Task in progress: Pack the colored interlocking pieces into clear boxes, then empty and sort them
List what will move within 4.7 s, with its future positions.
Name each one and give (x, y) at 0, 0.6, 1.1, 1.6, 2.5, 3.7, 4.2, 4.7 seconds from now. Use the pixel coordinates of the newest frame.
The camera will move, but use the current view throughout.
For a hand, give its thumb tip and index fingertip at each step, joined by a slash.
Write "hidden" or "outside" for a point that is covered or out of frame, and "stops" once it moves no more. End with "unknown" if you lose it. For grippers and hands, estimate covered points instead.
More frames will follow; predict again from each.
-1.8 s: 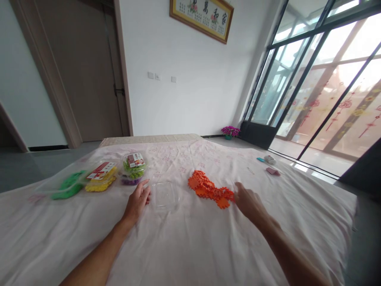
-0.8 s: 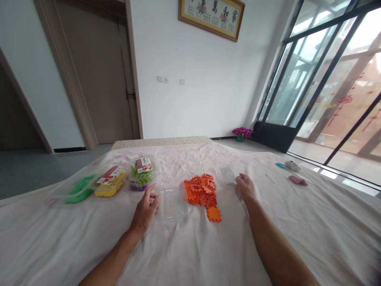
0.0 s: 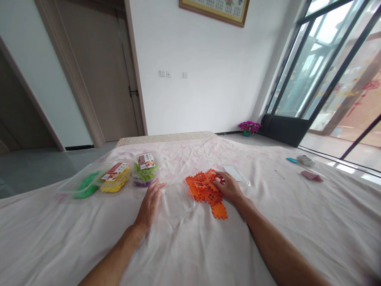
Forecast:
clear plastic box: (178, 201) (179, 200) (178, 200) (173, 203) (178, 199) (174, 198) (172, 199) (169, 196)
orange interlocking frame piece: hidden (217, 175) (213, 174) (176, 195) (171, 203) (163, 200) (157, 202) (157, 202)
orange interlocking frame piece: hidden hidden hidden hidden (186, 182) (174, 186) (168, 195) (169, 199)
left hand: (159, 191)/(165, 186) (169, 207)/(167, 204) (170, 219)/(167, 184) (171, 217)/(168, 186) (168, 213)/(164, 207) (165, 209)/(160, 203) (166, 208)/(161, 202) (164, 206)/(157, 202)
right hand: (215, 181)/(215, 174) (216, 179)/(217, 172) (211, 178)/(212, 168) (175, 205)/(170, 192) (190, 179)/(182, 179) (184, 181)/(181, 184) (180, 188)/(178, 190) (194, 185)/(191, 178)

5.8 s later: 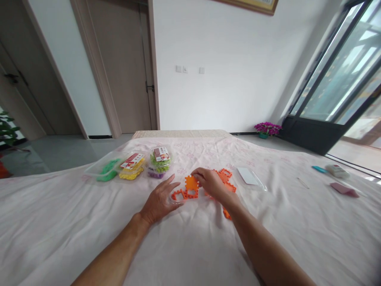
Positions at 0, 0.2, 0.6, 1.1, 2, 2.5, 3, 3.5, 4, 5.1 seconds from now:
orange interlocking square tile: (191, 184) (188, 191) (182, 195) (181, 192) (181, 192) (181, 192) (181, 192) (181, 192) (181, 192) hidden
orange interlocking frame piece: hidden hidden hidden hidden (212, 176) (197, 184) (195, 188) stops
orange interlocking square tile: hidden hidden hidden hidden hidden hidden hidden (211, 176) (204, 177) (181, 191)
left hand: (182, 203)/(180, 184) (184, 205)/(180, 184) (186, 207)/(183, 190) (186, 205)/(181, 199) (182, 202)/(177, 198) (182, 201)/(178, 196) (183, 202)/(178, 197) (183, 201)/(176, 198) (181, 201)/(175, 197) (184, 202)/(182, 193)
right hand: (197, 176)/(192, 177) (192, 182)/(187, 185) (190, 189)/(183, 188) (194, 180)/(187, 180) (217, 177)/(215, 181) (200, 177)/(195, 177) (198, 182)/(197, 186) (212, 170)/(207, 167) (206, 181)/(203, 180) (190, 187)/(183, 183)

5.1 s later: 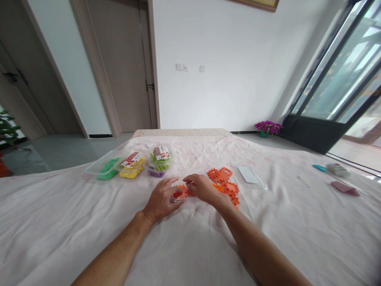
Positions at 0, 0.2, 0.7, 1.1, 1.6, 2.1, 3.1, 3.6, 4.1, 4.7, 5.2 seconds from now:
orange interlocking square tile: hidden hidden (214, 189) (208, 184) (199, 178) (191, 195) stops
orange interlocking lattice piece: hidden hidden hidden hidden hidden hidden (214, 174) (196, 182) stops
right hand: (190, 186)/(183, 182) (192, 179)/(185, 175) (217, 195)/(212, 183) unknown

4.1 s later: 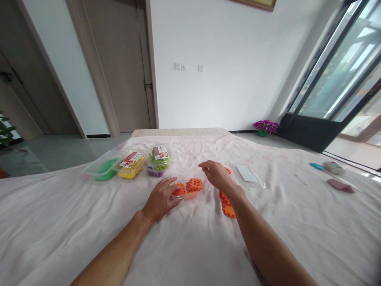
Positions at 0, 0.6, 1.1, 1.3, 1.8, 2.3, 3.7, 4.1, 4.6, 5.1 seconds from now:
orange interlocking lattice piece: hidden (217, 174) (211, 172) (211, 168) (186, 181) (180, 188) stops
orange interlocking square tile: hidden hidden hidden hidden (215, 176) (215, 176) (211, 168) (196, 179) (197, 183) (197, 183)
left hand: (181, 197)/(180, 190) (181, 198)/(180, 190) (181, 198)/(180, 191) (181, 198)/(181, 187) (184, 198)/(181, 176) (182, 198)/(182, 182) (181, 197)/(181, 190) stops
right hand: (205, 168)/(199, 167) (221, 178)/(221, 173) (213, 178)/(210, 172) (212, 172)/(211, 165) (187, 188)/(184, 179) (185, 190)/(180, 178) (212, 174)/(210, 163) (200, 185)/(194, 173) (203, 176)/(199, 168) (222, 178)/(222, 172)

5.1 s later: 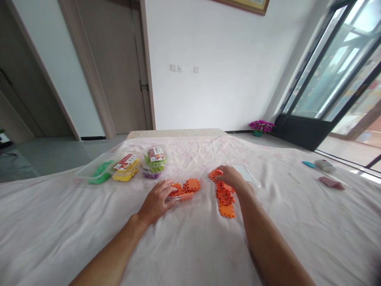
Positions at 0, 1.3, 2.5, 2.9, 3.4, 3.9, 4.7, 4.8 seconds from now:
orange interlocking piece: (216, 173) (179, 185) (175, 187) stops
orange interlocking square tile: hidden (214, 176) (213, 175) (209, 173) (194, 183) stops
left hand: (176, 199)/(177, 192) (177, 199)/(176, 180) (176, 199)/(178, 189) stops
right hand: (218, 178)/(218, 172) (180, 190)/(175, 183) (216, 182)/(216, 176) (214, 177)/(210, 170) (203, 183)/(191, 172) (200, 185)/(192, 184) (221, 190)/(217, 180) (220, 191)/(217, 182)

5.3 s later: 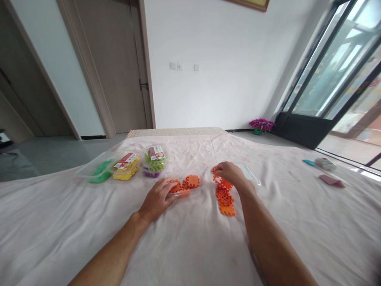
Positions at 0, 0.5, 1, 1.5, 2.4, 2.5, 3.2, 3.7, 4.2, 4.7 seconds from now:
orange interlocking frame piece: (218, 177) (203, 167) (192, 180) (192, 180) (193, 179) (193, 179) hidden hidden hidden hidden
orange interlocking piece: hidden hidden hidden hidden (227, 183) (227, 182) (193, 179) stops
right hand: (219, 174)/(216, 174) (207, 164)/(204, 161) (199, 173)/(195, 171) (195, 179)/(191, 177) (230, 189)/(229, 182) (230, 187)/(229, 181) (199, 176)/(195, 181) (203, 183)/(193, 185) (202, 180)/(196, 184) (206, 180)/(201, 179)

